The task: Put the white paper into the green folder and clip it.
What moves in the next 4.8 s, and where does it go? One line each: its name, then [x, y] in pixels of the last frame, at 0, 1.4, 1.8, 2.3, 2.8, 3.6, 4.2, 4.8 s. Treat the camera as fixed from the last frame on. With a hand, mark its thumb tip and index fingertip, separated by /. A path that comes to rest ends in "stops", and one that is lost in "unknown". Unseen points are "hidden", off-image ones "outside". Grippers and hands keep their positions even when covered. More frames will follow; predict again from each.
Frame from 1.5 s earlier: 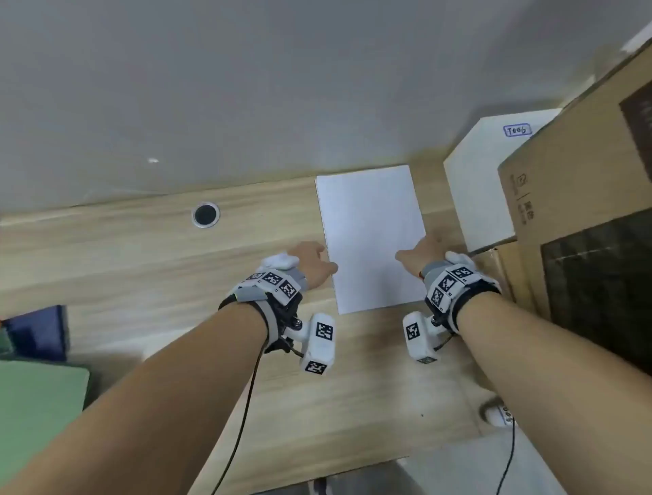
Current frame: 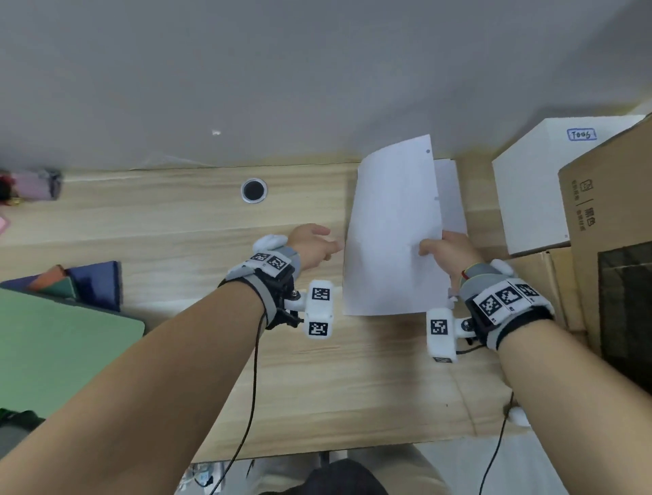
white paper sheet: [393, 230] [162, 309] [292, 313] [352, 297] [354, 296] [353, 292] [255, 221] [310, 296]
green folder: [56, 352] [11, 365] [157, 302] [264, 330] [271, 313] [272, 311] [210, 321] [206, 311]
left hand: [341, 242]/[324, 233] [18, 360]/outside [134, 283]/[134, 316] [238, 293]/[215, 283] [265, 293]/[210, 283] [293, 291]/[259, 238] [71, 280]/[75, 240] [213, 309]/[209, 303]
right hand: [421, 251]/[417, 250] [134, 312]/[141, 312] [277, 292]/[278, 296] [334, 301]/[339, 299] [338, 293]/[338, 291] [339, 289]/[340, 291] [241, 243]/[227, 238] [334, 317]/[350, 298]

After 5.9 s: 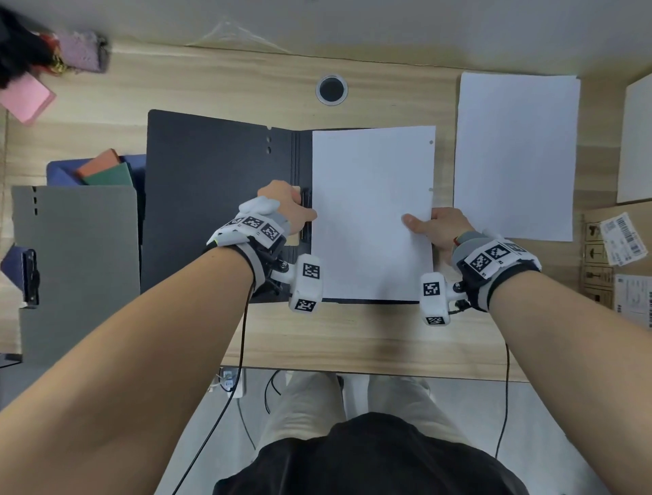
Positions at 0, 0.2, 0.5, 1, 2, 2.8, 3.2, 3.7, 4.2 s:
white paper sheet: [373, 214] [369, 214] [366, 213] [368, 211] [363, 212] [364, 215] stops
green folder: [290, 209] [288, 210] [287, 210] [288, 211] [286, 212] [287, 211] [287, 211] [287, 211] [268, 216]
left hand: [309, 212]/[303, 208] [311, 214]/[304, 217] [309, 213]/[304, 207] [314, 213]/[306, 206] [317, 214]/[306, 211] [311, 215]/[303, 209] [312, 217]/[302, 211] [307, 214]/[302, 210] [209, 198]/[148, 170]
right hand: [400, 215]/[419, 226] [394, 214]/[411, 227] [394, 214]/[408, 227] [398, 212]/[408, 224] [391, 213]/[407, 225] [395, 216]/[421, 225] [393, 215]/[418, 225] [400, 217]/[422, 215] [319, 206]/[335, 181]

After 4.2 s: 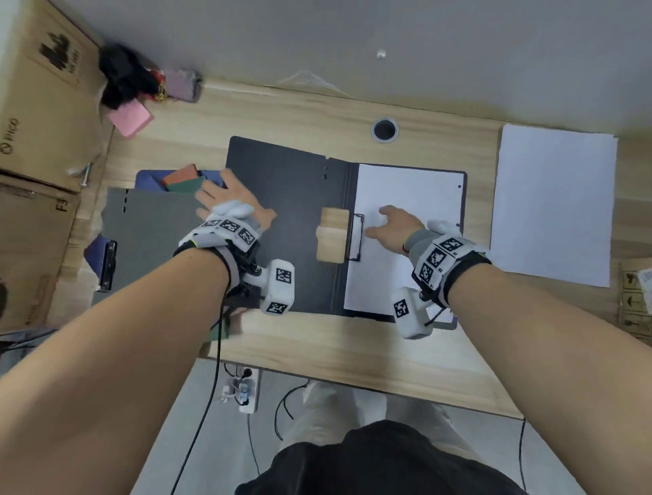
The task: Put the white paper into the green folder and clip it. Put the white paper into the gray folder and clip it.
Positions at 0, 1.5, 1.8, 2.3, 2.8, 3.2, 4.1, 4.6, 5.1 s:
green folder: [321, 233] [401, 242] [390, 229] [325, 182] [338, 155] [330, 145] stops
left hand: [274, 212]/[229, 184] [374, 241]/[353, 245] [365, 215]/[345, 224] [297, 189]/[287, 205] [306, 194]/[295, 205] [309, 189]/[297, 206] [322, 171]/[314, 177] [457, 201]/[458, 199] [518, 253]/[495, 238]
right hand: [369, 228]/[383, 208] [437, 245]/[440, 249] [430, 235]/[438, 230] [402, 185]/[409, 186] [390, 167]/[395, 167] [382, 150]/[398, 149] [391, 139]/[395, 134] [549, 213]/[554, 205] [543, 251]/[550, 228]

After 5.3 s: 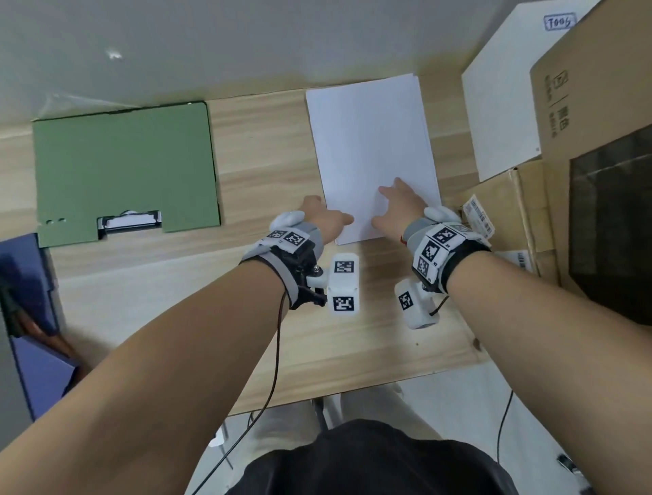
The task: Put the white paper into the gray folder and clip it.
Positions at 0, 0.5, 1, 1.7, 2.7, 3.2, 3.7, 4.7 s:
white paper sheet: [374, 158] [375, 158] [379, 155] [242, 199] [105, 264] [141, 262] [262, 217] [251, 226]
gray folder: [10, 383] [10, 383] [10, 383] [10, 383] [6, 339] outside [190, 320] [199, 262]
left hand: [354, 214]/[317, 202] [357, 205]/[334, 197] [352, 192]/[336, 205] [172, 244]/[163, 255] [19, 371]/outside outside [9, 266]/[12, 235] [125, 289]/[114, 288]
right hand: [378, 216]/[382, 187] [380, 220]/[381, 190] [381, 204]/[400, 177] [268, 193]/[277, 192] [96, 266]/[110, 254] [131, 255]/[154, 237] [261, 213]/[272, 213] [275, 222]/[283, 232]

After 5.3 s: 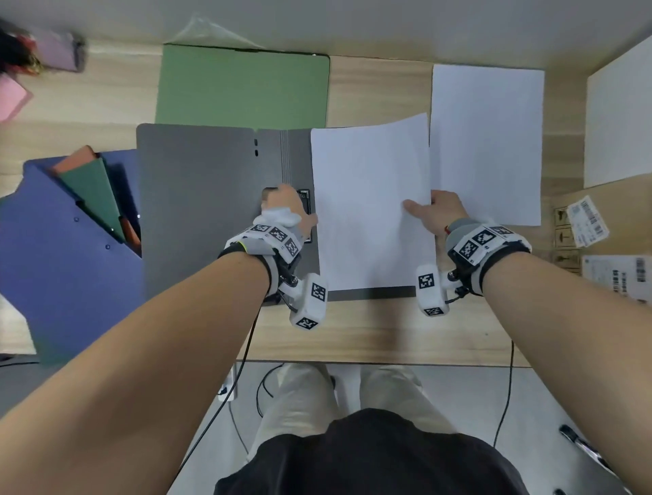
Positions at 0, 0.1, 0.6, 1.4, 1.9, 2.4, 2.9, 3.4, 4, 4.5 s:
white paper sheet: [373, 206] [371, 204] [364, 203] [356, 207] [356, 209] [357, 208] [356, 210] stops
gray folder: [280, 212] [280, 211] [279, 209] [277, 210] [276, 211] [277, 211] [279, 211] [279, 212] [280, 212] [261, 219]
left hand: [313, 213]/[291, 209] [311, 213]/[295, 213] [302, 213]/[300, 205] [302, 213]/[294, 201] [307, 212]/[298, 203] [309, 212]/[299, 202] [310, 211]/[296, 201] [308, 211]/[296, 203] [307, 213]/[296, 207] [206, 209]/[138, 183]
right hand: [407, 200]/[414, 212] [401, 197]/[410, 207] [390, 194]/[398, 197] [377, 201]/[389, 202] [374, 202]/[391, 208] [375, 202]/[393, 209] [379, 204]/[395, 207] [377, 203]/[394, 207] [404, 208]/[417, 213] [328, 208]/[335, 198]

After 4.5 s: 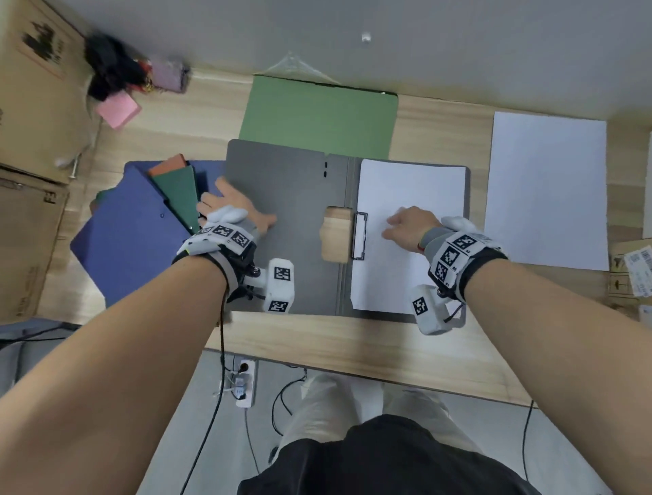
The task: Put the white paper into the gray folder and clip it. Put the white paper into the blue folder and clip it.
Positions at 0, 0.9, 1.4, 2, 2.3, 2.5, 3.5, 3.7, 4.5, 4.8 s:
gray folder: [326, 233] [420, 233] [405, 241] [314, 149] [319, 134] [313, 130] stops
blue folder: [130, 240] [130, 240] [130, 240] [130, 240] [130, 240] [130, 240] [130, 240] [144, 247] [203, 233] [274, 164]
left hand: [276, 219]/[223, 190] [392, 193]/[366, 192] [379, 213]/[359, 220] [272, 165]/[281, 172] [297, 179]/[296, 183] [275, 169]/[278, 174] [225, 158]/[222, 162] [189, 198]/[139, 199] [217, 212]/[176, 213] [298, 121]/[227, 142]
right hand: [387, 230]/[391, 221] [456, 176]/[452, 179] [446, 239]/[455, 230] [392, 163]/[396, 163] [380, 167]/[379, 160] [372, 158]/[380, 154] [314, 123]/[314, 122] [263, 166]/[262, 166] [267, 248]/[259, 254] [346, 207]/[341, 210]

